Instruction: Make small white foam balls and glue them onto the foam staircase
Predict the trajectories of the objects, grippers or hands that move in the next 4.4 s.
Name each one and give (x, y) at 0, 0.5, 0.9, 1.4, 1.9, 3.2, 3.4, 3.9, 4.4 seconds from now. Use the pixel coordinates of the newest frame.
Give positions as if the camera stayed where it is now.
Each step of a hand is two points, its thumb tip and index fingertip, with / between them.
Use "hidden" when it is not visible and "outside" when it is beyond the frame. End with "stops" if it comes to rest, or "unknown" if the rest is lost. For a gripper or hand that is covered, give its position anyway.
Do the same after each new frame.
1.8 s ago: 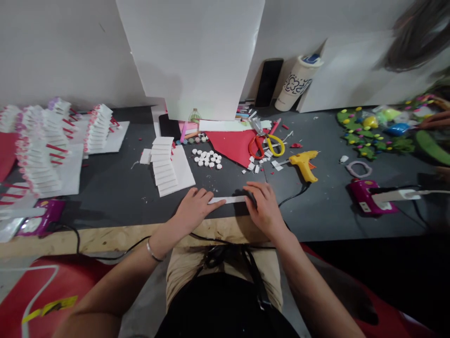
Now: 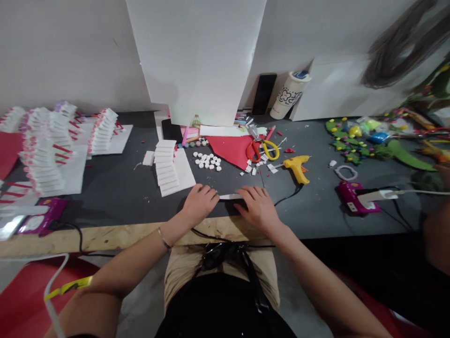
left hand: (214, 198)/(215, 199) (208, 200)/(211, 201) (208, 206)/(210, 207) (206, 205)/(205, 208) (207, 204)/(204, 207) (211, 209)/(222, 205) (210, 209)/(224, 203) (193, 211)/(209, 207) (192, 213)/(200, 208)
right hand: (236, 202)/(235, 195) (235, 200)/(236, 203) (239, 203)/(237, 204) (240, 201)/(241, 204) (238, 202)/(243, 203) (236, 217)/(226, 206) stops

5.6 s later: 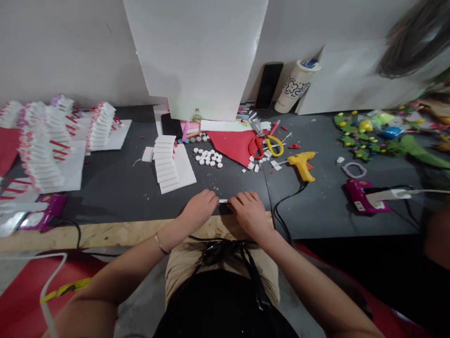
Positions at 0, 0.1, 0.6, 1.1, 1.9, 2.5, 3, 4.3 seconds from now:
white foam strip: (223, 201) (223, 201) (222, 201) (222, 200) (229, 200) (230, 200) (236, 200) (218, 202)
left hand: (215, 204)/(214, 206) (216, 203)/(214, 205) (216, 202)/(214, 203) (217, 199)/(213, 201) (215, 199)/(225, 203) (216, 200)/(225, 203) (214, 197)/(234, 202) (207, 201)/(205, 205)
right hand: (229, 204)/(230, 206) (229, 203)/(231, 207) (230, 200)/(230, 203) (230, 198)/(233, 199) (236, 199)/(236, 200) (242, 198)/(241, 200) (241, 196)/(244, 197) (229, 218)/(225, 201)

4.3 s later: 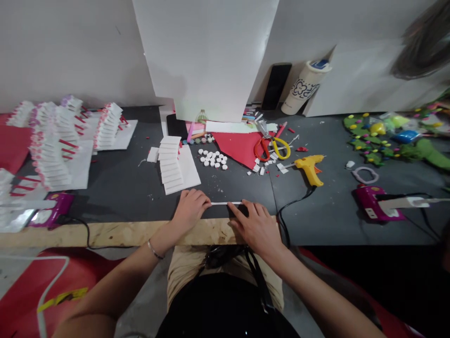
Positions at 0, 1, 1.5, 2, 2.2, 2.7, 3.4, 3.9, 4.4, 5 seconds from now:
white foam strip: (222, 204) (225, 202) (226, 203) (224, 203) (225, 202) (236, 176) (241, 166) (242, 165) (242, 159) (250, 153)
left hand: (211, 203)/(209, 207) (222, 217)/(225, 203) (220, 220)/(219, 204) (203, 208)/(210, 206) (206, 206)/(208, 207) (220, 183)/(220, 187) (230, 181)/(230, 182) (232, 179)/(227, 182) (232, 174)/(227, 179) (228, 176)/(227, 173)
right hand: (233, 221)/(230, 204) (234, 220)/(231, 203) (237, 219)/(237, 202) (244, 206)/(238, 202) (243, 203)/(242, 204) (256, 170)/(256, 174) (253, 146)/(257, 154) (250, 151)/(249, 153) (230, 170)/(229, 169) (235, 166)/(235, 170)

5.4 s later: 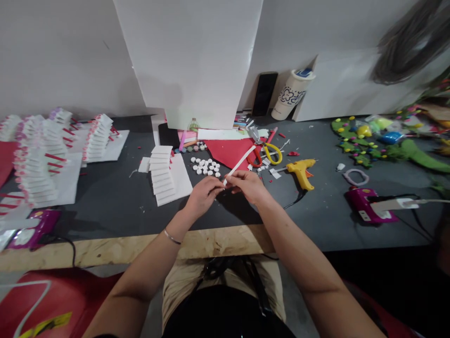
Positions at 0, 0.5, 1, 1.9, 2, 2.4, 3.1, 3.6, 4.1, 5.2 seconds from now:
white foam strip: (240, 163) (240, 165) (242, 176) (239, 171) (239, 170) (236, 185) (236, 181) (239, 180) (240, 179) (235, 183)
left hand: (221, 188)/(225, 190) (219, 185)/(218, 185) (216, 182)/(215, 183) (214, 181)/(214, 180) (214, 181)/(214, 180) (212, 181)/(211, 183) (212, 178)/(213, 181) (214, 178)/(216, 177) (214, 179)/(213, 182) (217, 183)/(211, 185)
right hand: (224, 178)/(226, 181) (223, 179)/(222, 178) (221, 180)/(218, 181) (218, 179)/(218, 178) (219, 179)/(218, 178) (217, 184)/(213, 182) (217, 181)/(215, 179) (217, 180)/(217, 179) (219, 180)/(220, 180) (219, 184)/(218, 183)

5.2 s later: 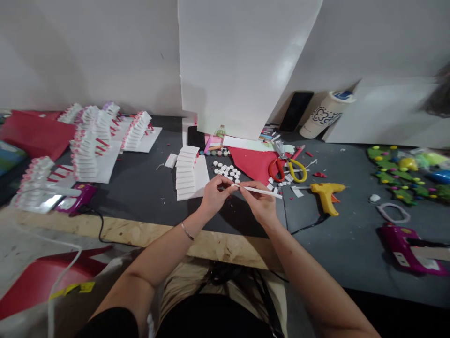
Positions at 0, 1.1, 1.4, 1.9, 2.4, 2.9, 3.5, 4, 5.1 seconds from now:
white foam strip: (257, 191) (235, 195) (235, 198) (239, 192) (239, 188) (238, 187) (238, 188) (238, 189) (237, 195)
left hand: (239, 187)/(232, 188) (244, 198)/(232, 196) (244, 205)/(231, 199) (240, 194)/(238, 193) (238, 190)/(240, 189) (239, 189)/(238, 188) (241, 191)/(237, 190) (241, 192)/(240, 189) (238, 196)/(233, 199)
right hand: (241, 188)/(240, 187) (238, 196)/(234, 198) (238, 200)/(234, 202) (241, 195)/(238, 197) (241, 192)/(238, 193) (243, 191)/(240, 190) (242, 191)/(239, 193) (241, 191)/(239, 191) (238, 196)/(237, 197)

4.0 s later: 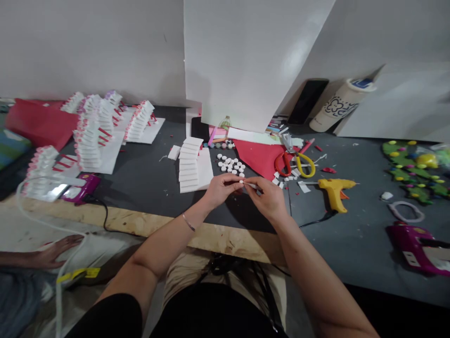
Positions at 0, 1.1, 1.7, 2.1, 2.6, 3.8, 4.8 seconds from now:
left hand: (245, 185)/(245, 183) (241, 189)/(236, 192) (243, 185)/(246, 181) (242, 183)/(242, 182) (245, 187)/(241, 184) (246, 189)/(240, 189) (244, 183)/(245, 182)

